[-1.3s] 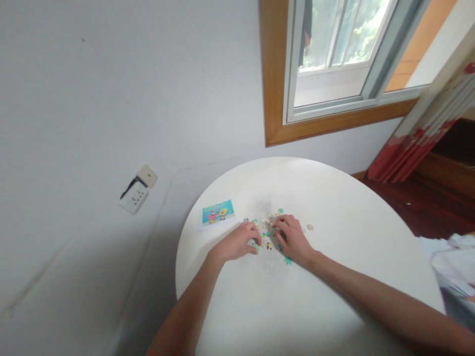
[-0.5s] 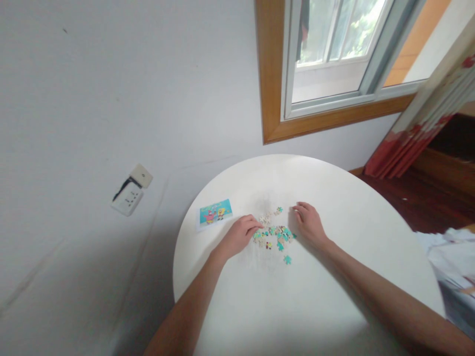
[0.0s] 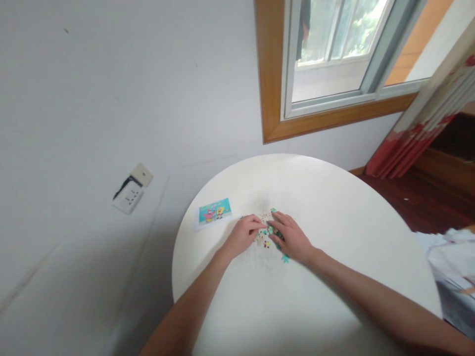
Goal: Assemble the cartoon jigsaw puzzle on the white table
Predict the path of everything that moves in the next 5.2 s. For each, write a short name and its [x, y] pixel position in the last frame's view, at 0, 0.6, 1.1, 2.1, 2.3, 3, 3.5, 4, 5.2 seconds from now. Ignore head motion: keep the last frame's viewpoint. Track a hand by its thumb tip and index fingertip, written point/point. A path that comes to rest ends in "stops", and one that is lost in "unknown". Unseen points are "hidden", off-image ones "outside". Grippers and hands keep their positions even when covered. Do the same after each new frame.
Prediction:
pile of jigsaw pieces: [268, 234] [271, 230] [268, 230] [244, 240] [231, 251] [231, 258] [221, 258] [221, 258] [226, 258]
left hand: [259, 228]/[270, 229] [258, 221]/[262, 213] [259, 217]/[262, 210] [251, 215]/[261, 217] [243, 225]/[251, 220] [231, 228]/[237, 218] [281, 230]/[276, 214] [279, 232]/[278, 215] [218, 248]/[214, 234]
right hand: [271, 235]/[266, 224] [288, 210]/[285, 210] [281, 213]/[275, 208] [246, 239]/[250, 221] [234, 244]/[236, 223] [245, 235]/[238, 223] [286, 227]/[279, 215] stops

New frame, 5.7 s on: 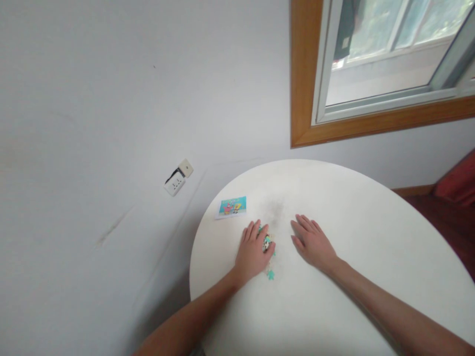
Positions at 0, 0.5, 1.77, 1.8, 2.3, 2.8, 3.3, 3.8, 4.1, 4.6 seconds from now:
cartoon picture card: [232, 207] [232, 207] [294, 206] [295, 206] [338, 195] [358, 198] [364, 197] [366, 195] [369, 194] [371, 199]
pile of jigsaw pieces: [267, 247] [285, 245] [279, 239] stops
left hand: [272, 244]/[269, 227] [285, 230]/[283, 216] [279, 210]/[279, 203] [280, 211]/[281, 204] [271, 211]/[273, 207] [269, 211]/[271, 208] [268, 210]/[270, 211] [269, 211]/[272, 212] [269, 211]/[271, 212] [279, 220]/[285, 215]
right hand: [295, 236]/[292, 222] [302, 232]/[293, 223] [311, 214]/[309, 213] [312, 213]/[311, 214] [359, 195]/[357, 200] [383, 197]/[386, 194] [329, 213]/[338, 201] [342, 209]/[343, 201] [340, 212]/[343, 203] [338, 210]/[337, 199]

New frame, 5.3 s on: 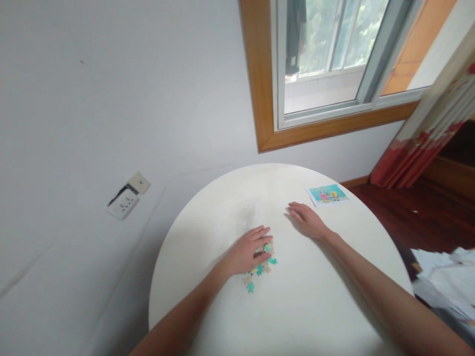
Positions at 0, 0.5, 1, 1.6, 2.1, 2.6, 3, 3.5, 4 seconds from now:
left hand: [269, 256]/[274, 240] [258, 254]/[263, 246] [257, 251]/[259, 251] [242, 237]/[242, 240] [255, 256]/[259, 252] [257, 255]/[259, 255] [253, 242]/[257, 245] [230, 235]/[233, 236] [231, 242]/[234, 240]
right hand: [291, 213]/[286, 210] [276, 240]/[272, 241] [269, 253]/[268, 253] [279, 231]/[278, 235] [279, 252]/[277, 255] [288, 246]/[284, 251] [264, 251]/[265, 248] [288, 224]/[287, 227] [295, 226]/[292, 226]

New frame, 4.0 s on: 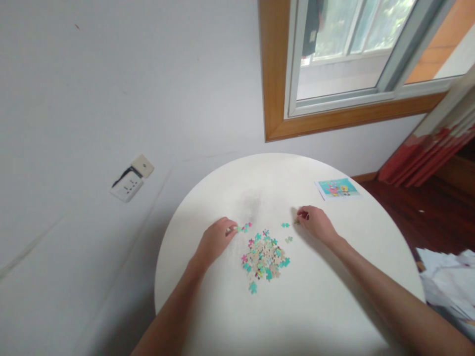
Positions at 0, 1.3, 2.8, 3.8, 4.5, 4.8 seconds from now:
left hand: [235, 231]/[238, 229] [246, 248]/[249, 245] [244, 241]/[245, 244] [266, 253]/[264, 252] [230, 220]/[233, 220] [244, 228]/[247, 223]
right hand: [301, 218]/[298, 218] [260, 253]/[258, 251] [297, 208]/[294, 213] [273, 252]/[272, 253] [279, 229]/[277, 232] [282, 218]/[279, 220]

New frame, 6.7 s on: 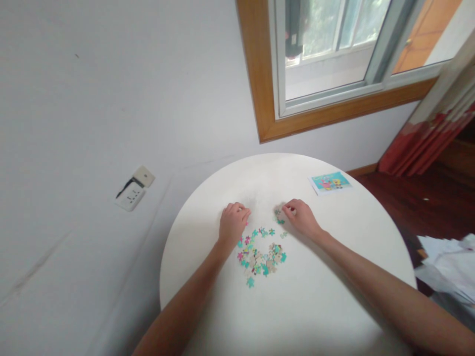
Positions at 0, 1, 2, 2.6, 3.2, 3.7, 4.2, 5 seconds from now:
left hand: [249, 213]/[250, 215] [263, 264]/[263, 261] [228, 271]/[230, 273] [242, 267]/[246, 262] [219, 252]/[221, 256] [222, 256]/[223, 249] [220, 255]/[222, 254] [264, 251]/[267, 248]
right hand: [284, 208]/[283, 213] [283, 247]/[283, 245] [290, 248]/[291, 254] [287, 251]/[282, 255] [281, 251]/[280, 257] [282, 252]/[281, 258] [286, 249]/[282, 253] [285, 248]/[283, 253]

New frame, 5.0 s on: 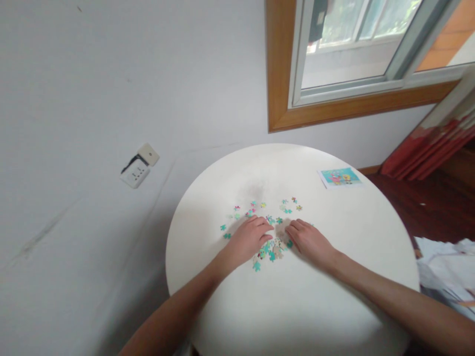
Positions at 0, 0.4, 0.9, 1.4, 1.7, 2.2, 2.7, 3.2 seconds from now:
left hand: [271, 236]/[274, 233] [282, 234]/[280, 238] [273, 205]/[273, 207] [266, 232]/[268, 230] [263, 245]/[267, 243] [240, 251]/[238, 251] [254, 248]/[253, 250] [238, 262]/[229, 271]
right hand: [292, 235]/[289, 239] [307, 209]/[309, 216] [316, 209]/[314, 213] [291, 245]/[287, 245] [284, 243]/[285, 248] [300, 255]/[300, 260] [279, 241]/[280, 248] [290, 224]/[289, 229]

